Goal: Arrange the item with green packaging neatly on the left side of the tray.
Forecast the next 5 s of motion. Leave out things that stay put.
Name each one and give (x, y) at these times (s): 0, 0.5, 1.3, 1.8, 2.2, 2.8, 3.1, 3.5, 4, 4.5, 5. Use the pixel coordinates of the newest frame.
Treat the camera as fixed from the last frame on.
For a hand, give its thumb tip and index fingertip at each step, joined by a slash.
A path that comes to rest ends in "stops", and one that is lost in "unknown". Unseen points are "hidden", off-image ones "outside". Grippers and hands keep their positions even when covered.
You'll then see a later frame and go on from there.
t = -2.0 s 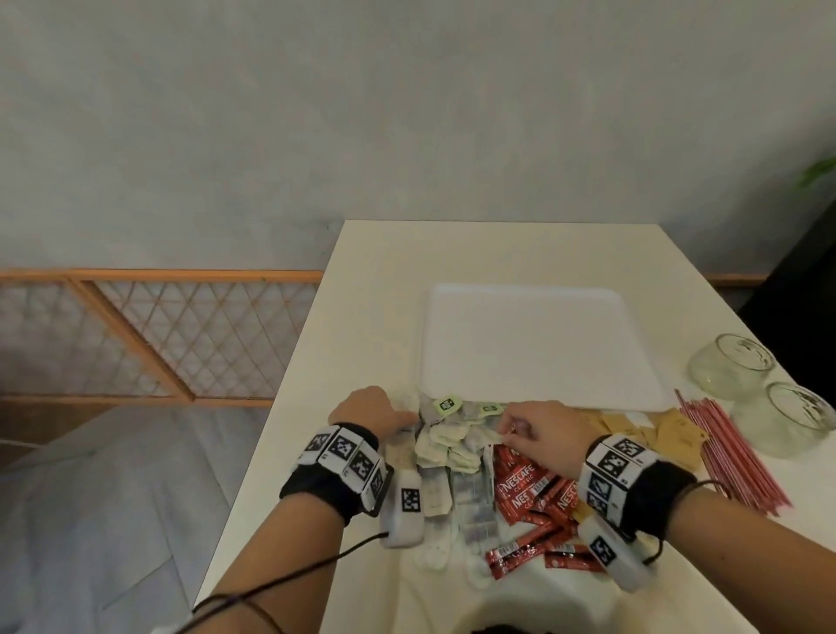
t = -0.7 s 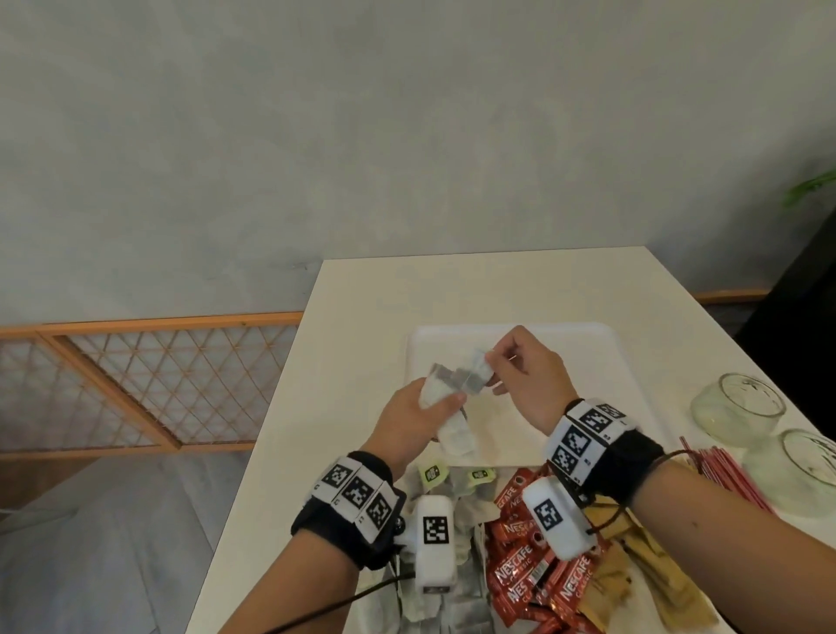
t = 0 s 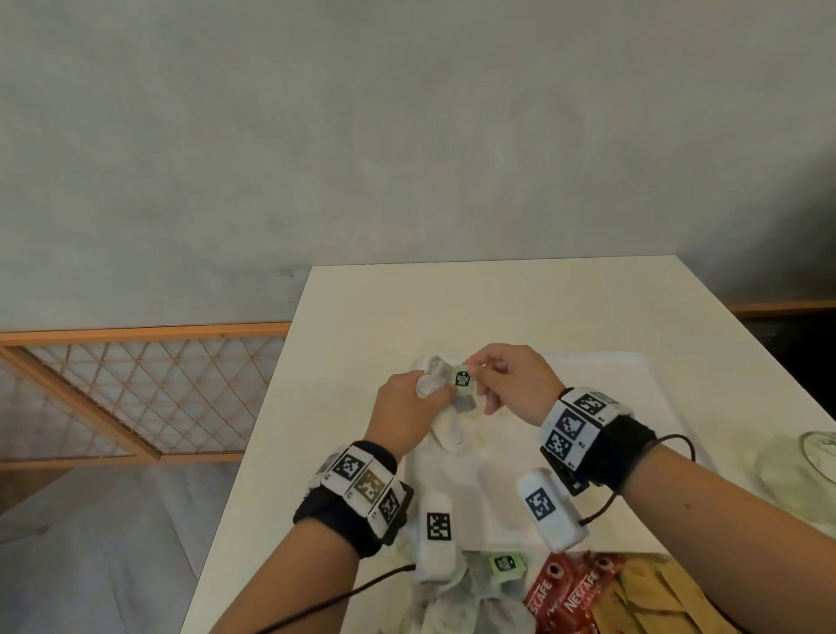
tea bag with green tag: (462, 386) (430, 362) (427, 356) stops
tea bag with green tag: hidden (396, 367) (435, 375) (462, 384) (476, 383) (463, 388) (471, 393) (474, 384) (452, 356) stops
tea bag with green tag: hidden hidden hidden hidden hidden hidden hidden (443, 400) (434, 379) (446, 374) (454, 373)
left hand: (456, 386)/(448, 406) (409, 372)/(408, 389) (444, 404)/(433, 391) (475, 401)/(475, 406) (461, 388)/(470, 400) (466, 381)/(465, 411) (455, 389)/(451, 411) (435, 396)/(438, 413) (430, 386)/(436, 397) (439, 375)/(439, 388) (463, 363)/(455, 390)
right hand: (474, 367)/(468, 369) (438, 342)/(436, 349) (445, 363)/(447, 362) (472, 385)/(475, 388) (488, 385)/(485, 382) (477, 406)/(466, 378) (479, 382)/(470, 368) (469, 366)/(465, 370) (449, 340)/(445, 340) (449, 362)/(453, 366) (458, 354)/(460, 371)

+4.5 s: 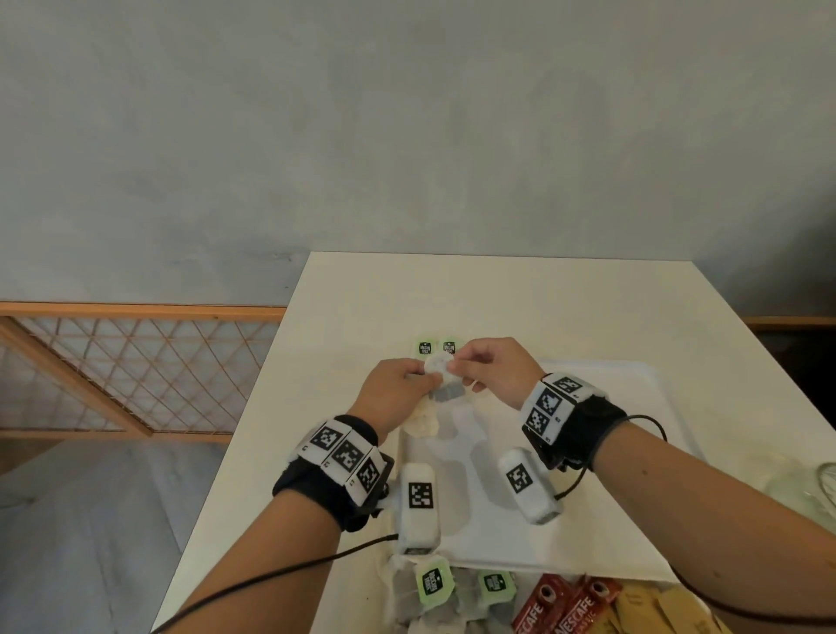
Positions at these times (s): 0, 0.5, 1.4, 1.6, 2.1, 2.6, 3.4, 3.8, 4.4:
tea bag with green tag: (444, 376) (453, 377) (479, 357) (473, 353) stops
tea bag with green tag: hidden hidden hidden hidden (477, 383) (512, 433) (471, 443) (434, 405) (418, 365)
left hand: (438, 377)/(436, 392) (463, 368)/(453, 395) (421, 373)/(430, 366) (422, 371)/(424, 348) (470, 392)/(458, 363) (494, 449)/(502, 451) (477, 437)/(472, 454) (415, 403)/(419, 411) (402, 400)/(408, 407)
right hand: (449, 364)/(452, 368) (459, 357)/(459, 375) (491, 346)/(490, 348) (482, 340)/(489, 336) (473, 387)/(472, 378) (532, 405)/(524, 417) (479, 416)/(476, 418) (442, 383)/(441, 384) (425, 343)/(425, 344)

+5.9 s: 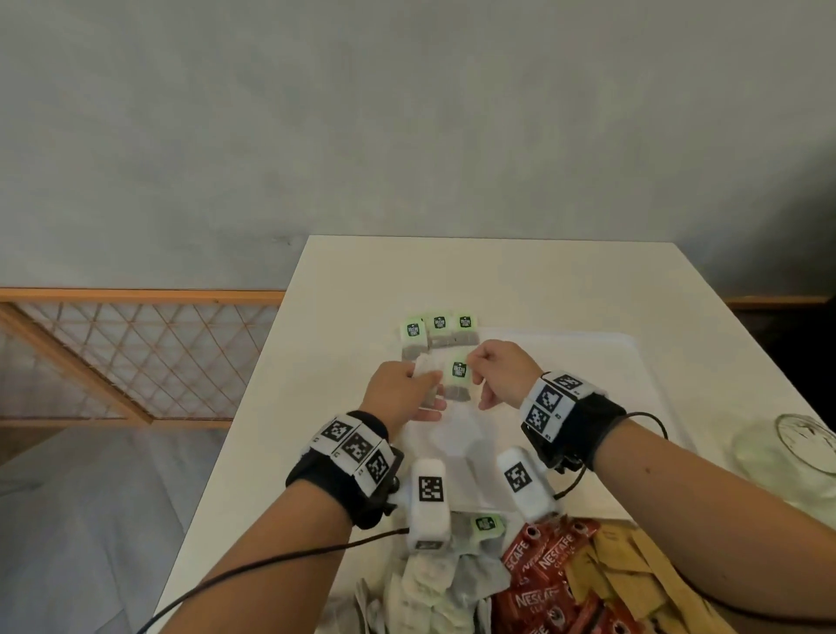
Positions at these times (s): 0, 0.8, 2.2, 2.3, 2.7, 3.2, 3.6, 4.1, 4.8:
tea bag with green tag: (457, 379) (442, 337) stops
tea bag with green tag: (426, 369) (411, 356) (474, 356) (478, 349) (466, 335) stops
left hand: (439, 371)/(441, 381) (403, 342)/(416, 351) (423, 356)/(405, 331) (423, 363)/(400, 330) (418, 347)/(405, 322) (436, 372)/(421, 340) (411, 508)/(384, 513) (452, 590)/(410, 562) (483, 515)/(473, 470)
right hand: (473, 357)/(469, 368) (444, 310)/(450, 315) (491, 344)/(486, 347) (494, 338)/(490, 340) (483, 325)/(477, 328) (495, 375)/(484, 378) (480, 510)/(474, 509) (472, 580)/(460, 558) (493, 512)/(498, 520)

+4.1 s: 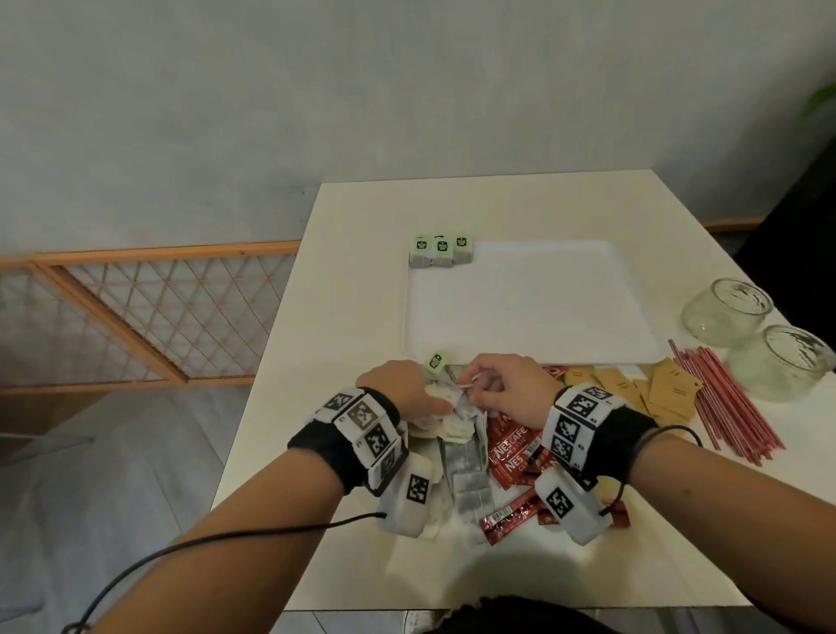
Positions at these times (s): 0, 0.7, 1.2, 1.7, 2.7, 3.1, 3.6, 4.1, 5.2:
tea bag with green tag: hidden (478, 350) (491, 341) (493, 328) (458, 302) (449, 309) (432, 277) (420, 256) hidden
tea bag with green tag: hidden hidden (459, 304) (447, 292) (434, 268) (413, 264) (393, 259) (385, 254) hidden
left hand: (454, 408)/(422, 400) (473, 342)/(465, 318) (487, 308)/(495, 301) (473, 294)/(482, 295) (454, 276)/(456, 280) (432, 273)/(432, 280) (409, 275)/(416, 277) (404, 261)/(409, 263) (445, 252)/(440, 269)
right hand: (468, 398)/(459, 385) (481, 343)/(485, 348) (482, 328)/(497, 314) (494, 329)/(502, 327) (480, 270)/(475, 261) (444, 319)/(439, 297) (440, 269)/(435, 264) (420, 238)/(420, 234) (447, 245)/(444, 260)

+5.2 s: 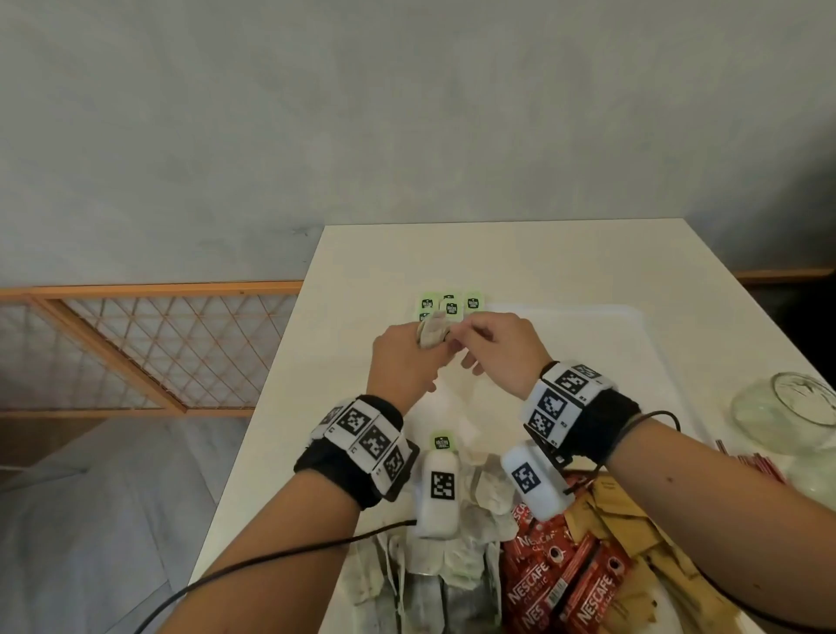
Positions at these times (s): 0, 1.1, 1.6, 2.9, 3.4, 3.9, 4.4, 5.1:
tea bag with green tag: (435, 331) (447, 322) stops
tea bag with green tag: hidden hidden (452, 345) (479, 353) (472, 322) (473, 315) stops
tea bag with green tag: hidden (410, 338) hidden (430, 333) (412, 338) (434, 339) (459, 349) (478, 329)
left hand: (454, 337)/(448, 357) (422, 350)/(431, 341) (461, 353)/(463, 344) (450, 345)/(453, 340) (404, 330)/(423, 332) (430, 333)/(434, 337) (472, 351)/(456, 349) (430, 338)/(426, 319)
right hand: (456, 327)/(453, 344) (460, 305)/(463, 305) (453, 335)/(455, 334) (488, 340)/(490, 341) (481, 308)/(480, 311) (450, 314)/(453, 314) (456, 339)/(470, 345) (483, 320)/(489, 320)

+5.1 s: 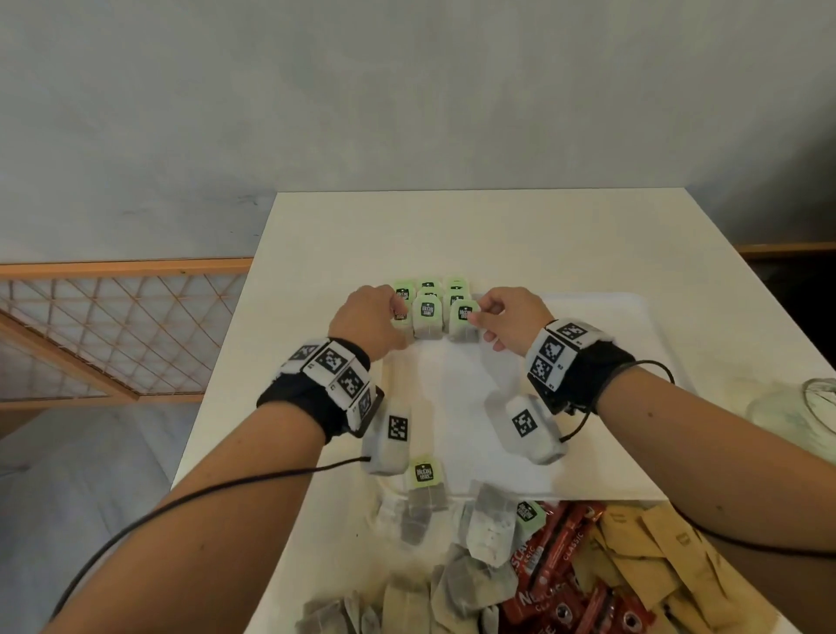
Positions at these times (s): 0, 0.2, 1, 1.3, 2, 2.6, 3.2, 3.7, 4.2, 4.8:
tea bag with green tag: (426, 484) (426, 484) (424, 485) (429, 486) (444, 418) (402, 342) (401, 327) stops
tea bag with green tag: (408, 520) (408, 520) (408, 520) (401, 519) (394, 543) (374, 386) (394, 360) (444, 360) (429, 327) (435, 347)
left hand: (407, 338)/(401, 314) (396, 332)/(401, 314) (384, 505)/(369, 460) (410, 533)/(376, 497) (379, 527)/(378, 513) (368, 365)/(370, 357) (383, 337)/(392, 344) (401, 344)/(400, 331) (398, 325)/(412, 321) (443, 502)/(444, 501)
right hand: (470, 314)/(476, 313) (467, 312)/(472, 309) (418, 516)/(418, 448) (414, 512)/(431, 468) (447, 404)/(451, 409) (410, 326)/(410, 328) (393, 381)/(398, 353) (445, 353)/(446, 349) (430, 314)/(432, 305) (493, 528)/(477, 500)

